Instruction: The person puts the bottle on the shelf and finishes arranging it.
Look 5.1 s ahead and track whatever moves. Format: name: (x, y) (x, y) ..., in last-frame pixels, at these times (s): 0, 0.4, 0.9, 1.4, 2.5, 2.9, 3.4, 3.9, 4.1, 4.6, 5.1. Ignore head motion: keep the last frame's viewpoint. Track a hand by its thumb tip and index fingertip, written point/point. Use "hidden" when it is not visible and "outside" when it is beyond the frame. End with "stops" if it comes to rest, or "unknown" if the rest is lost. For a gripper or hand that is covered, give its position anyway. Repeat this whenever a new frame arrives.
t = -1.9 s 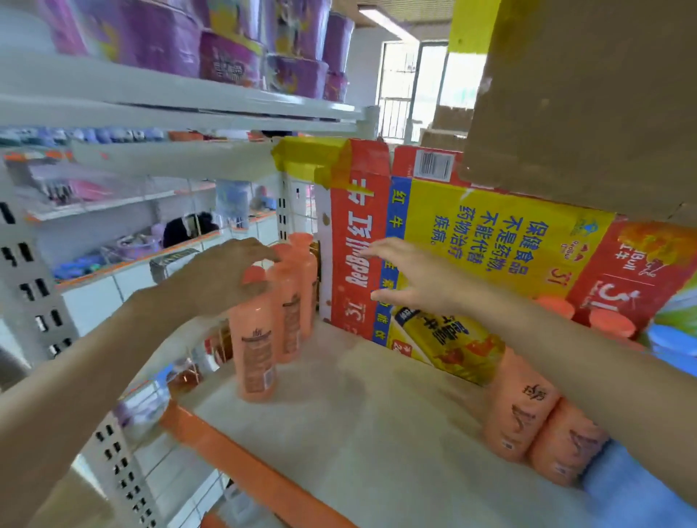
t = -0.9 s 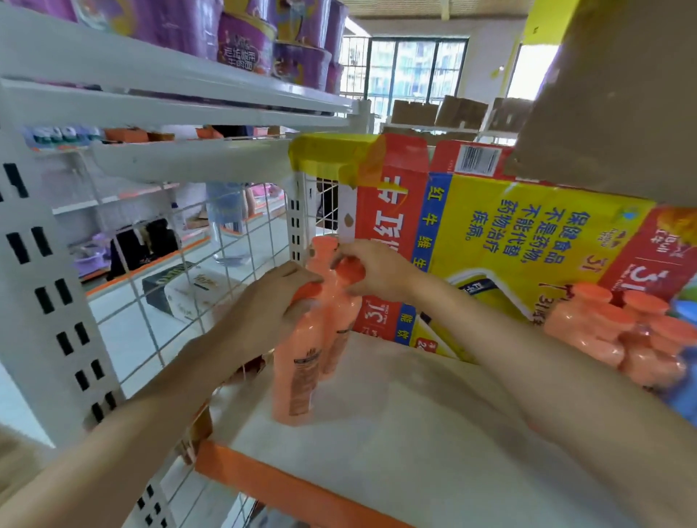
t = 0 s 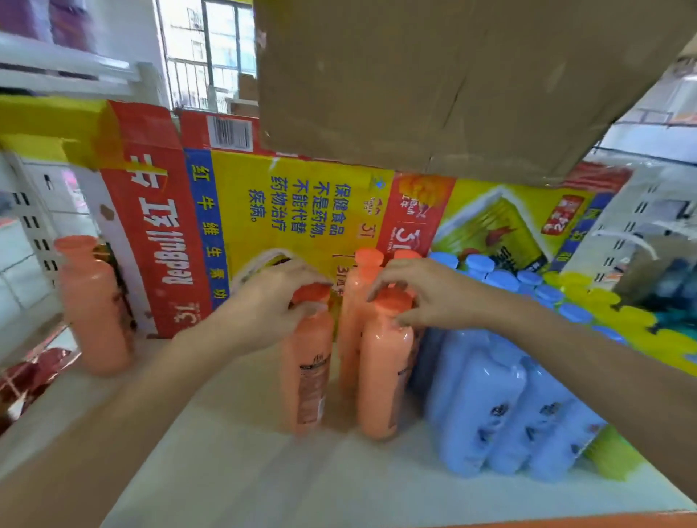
orange shampoo bottle: (306, 364) (356, 374) (364, 374) (359, 371) (371, 379) (367, 380) (364, 383) (360, 379) (373, 365) stops
orange shampoo bottle: (384, 365) (414, 375) (416, 377) (416, 378) (417, 382) (414, 381) (409, 384) (412, 379) (423, 367) stops
left hand: (330, 299)/(337, 274) (375, 316)/(385, 289) (380, 320)/(393, 295) (376, 321)/(377, 288) (387, 331)/(391, 291) (391, 332)/(387, 296) (385, 333)/(387, 295) (382, 324)/(390, 292) (385, 319)/(402, 286) (401, 317)/(404, 283) (384, 372)/(377, 311)
right hand: (388, 325)/(363, 298) (419, 335)/(394, 308) (430, 338)/(402, 317) (440, 335)/(407, 324) (417, 337)/(401, 302) (408, 329)/(398, 300) (406, 338)/(388, 299) (417, 334)/(400, 300) (430, 323)/(413, 289) (430, 322)/(413, 293) (432, 323)/(414, 296)

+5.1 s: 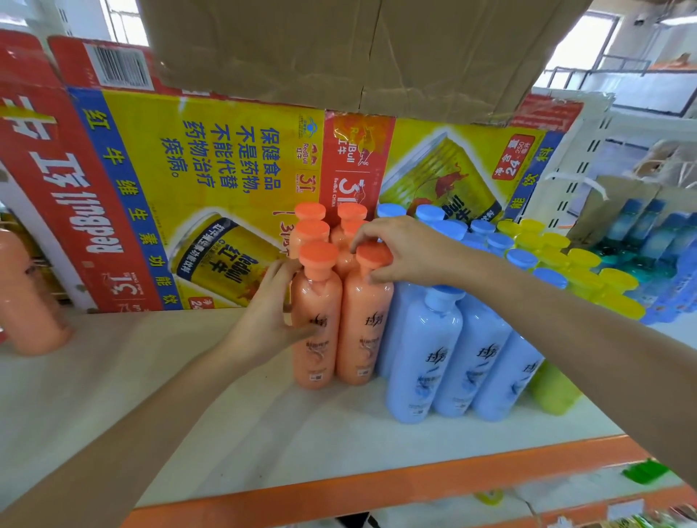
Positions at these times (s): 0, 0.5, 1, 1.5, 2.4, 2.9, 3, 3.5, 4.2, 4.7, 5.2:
orange shampoo bottle: (25, 291) (25, 291) (25, 291) (25, 291) (2, 284) (10, 285) (15, 287) (106, 318) (263, 366) (284, 362) (299, 373)
left hand: (322, 328)/(313, 266) (327, 356)/(297, 286) (336, 354)/(308, 298) (300, 342)/(278, 285) outside outside outside (91, 252)/(100, 228) (266, 307)/(281, 277) (299, 306)/(291, 274) (312, 322)/(326, 281)
right hand: (368, 274)/(350, 247) (367, 272)/(349, 249) (369, 270)/(349, 246) (348, 262)/(335, 234) (105, 272)/(92, 222) (107, 279)/(101, 230) (114, 287)/(111, 238) (187, 338)/(183, 292) (285, 408)/(294, 347) (256, 404)/(302, 336) (303, 405)/(301, 353)

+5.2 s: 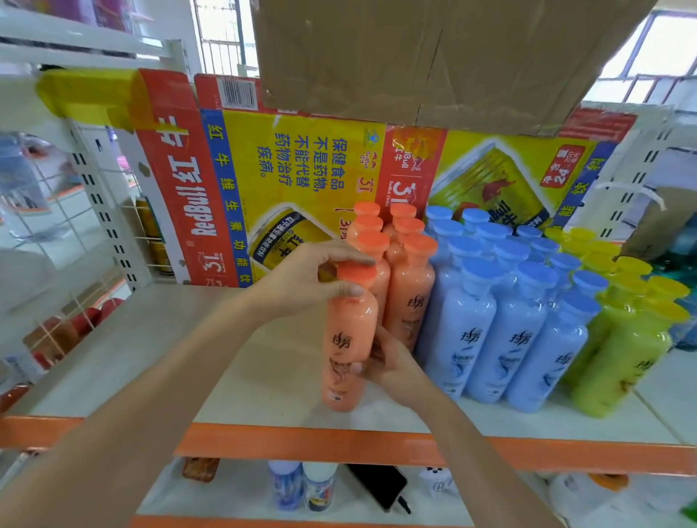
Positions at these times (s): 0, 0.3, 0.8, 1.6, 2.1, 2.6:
orange shampoo bottle: (350, 340) (363, 334) (370, 338) stops
left hand: (366, 290)/(379, 258) (381, 282)/(390, 252) (389, 251)/(397, 236) (386, 258)/(395, 240) unknown
right hand: (350, 367)/(352, 324) (355, 378)/(367, 334) (355, 380)/(372, 344) (357, 375)/(378, 332) unknown

